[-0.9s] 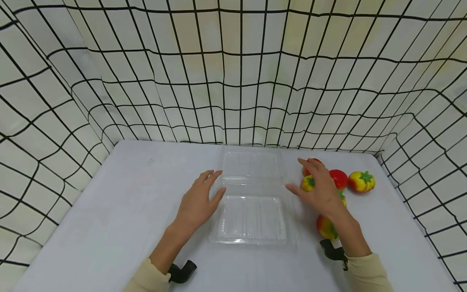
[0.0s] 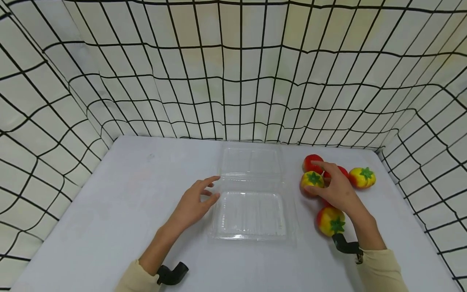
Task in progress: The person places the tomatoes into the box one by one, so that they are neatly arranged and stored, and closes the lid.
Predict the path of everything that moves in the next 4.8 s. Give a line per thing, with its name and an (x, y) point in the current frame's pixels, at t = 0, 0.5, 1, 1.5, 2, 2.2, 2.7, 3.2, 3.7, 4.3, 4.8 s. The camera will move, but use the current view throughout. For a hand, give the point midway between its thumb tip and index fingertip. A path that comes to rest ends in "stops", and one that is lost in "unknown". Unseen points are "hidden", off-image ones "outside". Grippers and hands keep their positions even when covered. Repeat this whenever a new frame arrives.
red and yellow tomato: (312, 183) (312, 183) (312, 184) (313, 183) (313, 176) (312, 174) (306, 172) (294, 171) (284, 173) (277, 178) (270, 182)
left hand: (210, 186) (211, 188) (211, 191) (211, 193) stops
right hand: (299, 176) (301, 179) (300, 183) (303, 183) (303, 176) (301, 174) (297, 169) (284, 170) (275, 173) (268, 176) (262, 180)

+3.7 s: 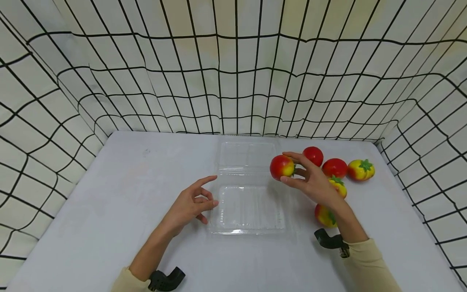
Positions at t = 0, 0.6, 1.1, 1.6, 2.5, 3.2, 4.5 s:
red and yellow tomato: (282, 168) (274, 173) (268, 178) (259, 182) (247, 183) (238, 187) (230, 188)
right hand: (274, 167) (266, 171) (260, 175) (251, 177) (239, 180) (231, 183) (222, 185)

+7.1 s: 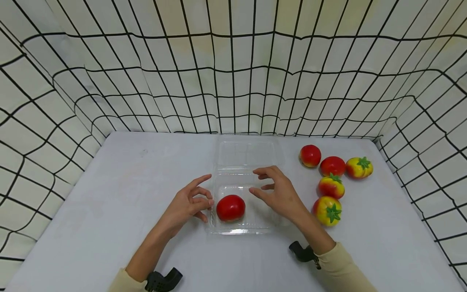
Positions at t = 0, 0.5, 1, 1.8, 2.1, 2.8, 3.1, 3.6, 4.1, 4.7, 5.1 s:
red and yellow tomato: (331, 187) (331, 187) (331, 187) (331, 187) (331, 187) (331, 187) (331, 187) (331, 187) (330, 186) (326, 186) (320, 184)
red and yellow tomato: (328, 211) (328, 211) (328, 211) (328, 211) (328, 211) (328, 211) (328, 211) (328, 211) (328, 211) (328, 211) (317, 206)
right hand: (243, 181) (259, 174) (276, 170) (296, 168) (303, 168) (314, 168) (318, 169) (319, 173) (319, 177) (317, 180) (315, 181)

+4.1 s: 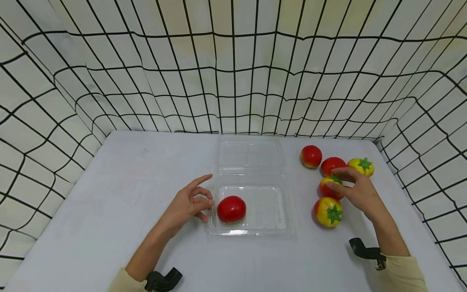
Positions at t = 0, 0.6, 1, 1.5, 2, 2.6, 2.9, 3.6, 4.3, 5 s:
red and yellow tomato: (331, 187) (327, 186) (322, 185) (322, 185) (323, 181) (323, 176) (321, 173) (315, 169) (305, 169) (291, 171)
red and yellow tomato: (328, 212) (328, 212) (317, 207) stops
right hand: (320, 177) (318, 180) (316, 181) (316, 182) (314, 176) (314, 171) (314, 168) (309, 164) (299, 164) (286, 166)

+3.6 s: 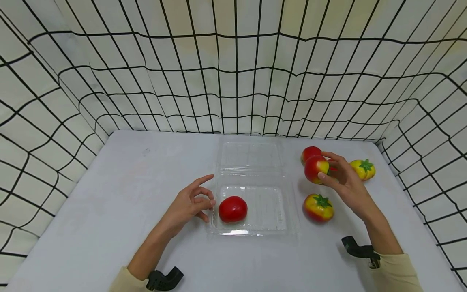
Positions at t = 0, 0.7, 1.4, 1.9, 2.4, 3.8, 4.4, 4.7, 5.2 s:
red and yellow tomato: (317, 170) (306, 169) (293, 171) (285, 172) (278, 172) (265, 175) (255, 177) (251, 178) (243, 179)
right hand: (310, 164) (301, 165) (287, 166) (279, 167) (274, 168) (259, 171) (250, 173) (245, 174) (238, 175)

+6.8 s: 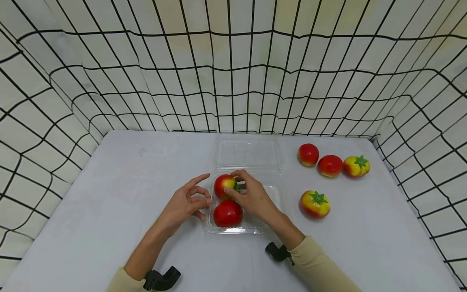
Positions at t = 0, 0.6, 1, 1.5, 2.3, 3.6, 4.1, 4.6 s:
right hand: (218, 183) (220, 185) (223, 185) (227, 192) (225, 208) (224, 206) (222, 208) (221, 208)

